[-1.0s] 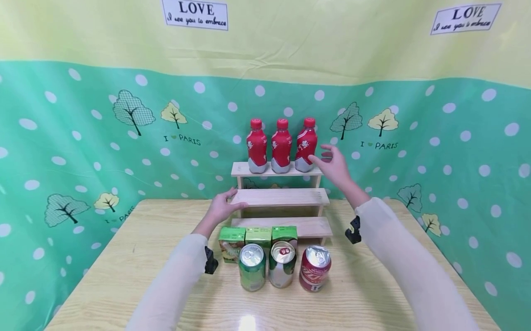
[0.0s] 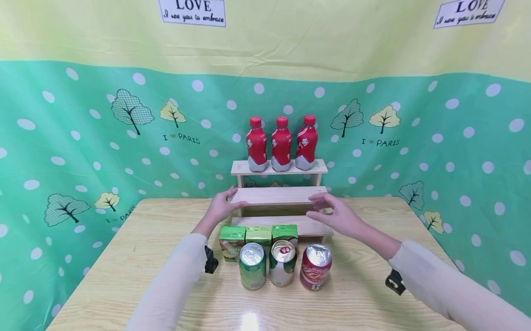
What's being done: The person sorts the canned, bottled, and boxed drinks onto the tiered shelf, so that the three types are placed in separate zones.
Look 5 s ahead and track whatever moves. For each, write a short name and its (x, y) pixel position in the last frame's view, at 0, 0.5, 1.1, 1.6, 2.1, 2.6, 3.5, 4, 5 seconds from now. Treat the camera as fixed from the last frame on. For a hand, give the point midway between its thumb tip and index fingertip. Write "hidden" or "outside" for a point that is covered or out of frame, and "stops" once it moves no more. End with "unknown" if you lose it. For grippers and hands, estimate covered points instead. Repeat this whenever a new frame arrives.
red cola can: (315, 268) (315, 268) (315, 268) (315, 268) (315, 267) (318, 260) (314, 211) (294, 193) (263, 181)
right hand: (306, 207) (312, 240) (315, 259) (312, 263) (312, 263) (315, 254) (312, 200) (291, 183) (259, 170)

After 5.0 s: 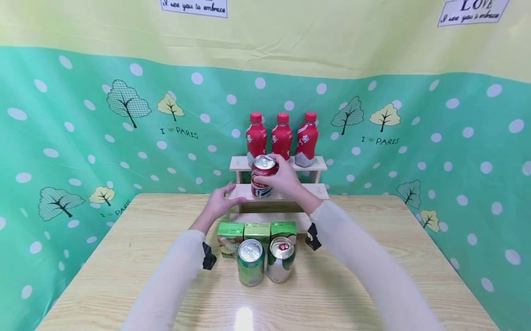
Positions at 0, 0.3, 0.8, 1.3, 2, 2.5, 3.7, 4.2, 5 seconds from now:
dark green and gold can: (280, 260) (280, 260) (280, 260) (280, 260) (280, 260) (280, 260) (281, 260) (282, 261) (305, 258)
right hand: (258, 167) (258, 165) (254, 165) (256, 166) (270, 176) (282, 210) (278, 255) (277, 256) (301, 254)

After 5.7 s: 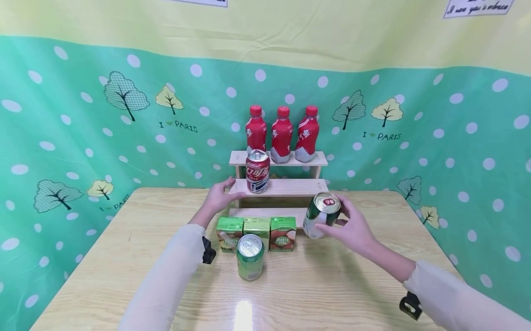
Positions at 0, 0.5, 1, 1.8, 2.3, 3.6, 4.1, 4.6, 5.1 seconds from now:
dark green and gold can: (321, 216) (308, 190) (297, 179) (288, 172) stops
right hand: (321, 211) (309, 182) (296, 171) (287, 162) (286, 161) (290, 174) (268, 224) (254, 252) (248, 255)

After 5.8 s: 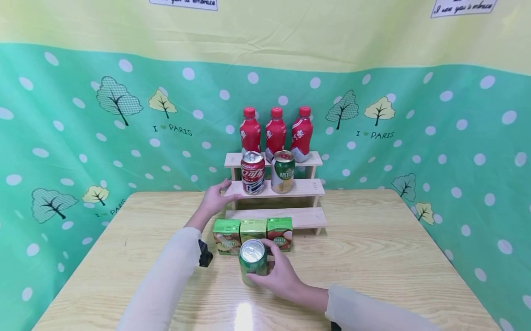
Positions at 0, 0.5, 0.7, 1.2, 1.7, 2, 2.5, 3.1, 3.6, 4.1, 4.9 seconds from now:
bright green soda can: (253, 262) (271, 268) (284, 264) (316, 227) (327, 188) (319, 176) (312, 171) stops
right hand: (248, 260) (266, 266) (280, 261) (316, 224) (329, 182) (321, 170) (314, 163) (310, 163) (310, 164) (315, 174) (314, 178)

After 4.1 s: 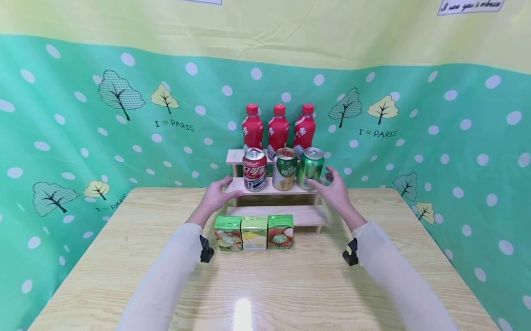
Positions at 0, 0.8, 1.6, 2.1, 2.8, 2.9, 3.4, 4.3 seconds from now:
green juice box with red fruit picture: (280, 232) (280, 232) (280, 232) (280, 232) (281, 232) (282, 231) (295, 218) (310, 202)
right hand: (316, 172) (316, 176) (292, 210) (272, 224) (273, 223) (274, 222) (289, 207) (303, 190)

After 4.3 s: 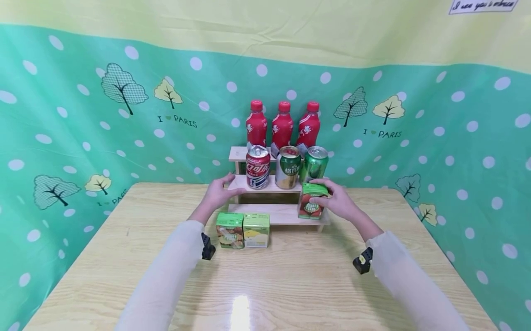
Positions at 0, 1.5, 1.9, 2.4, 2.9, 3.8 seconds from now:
pale green and yellow juice box: (256, 231) (256, 231) (256, 231) (256, 231) (256, 231) (271, 213)
right hand: (307, 190) (311, 188) (302, 190) (260, 219) (249, 222) (264, 203)

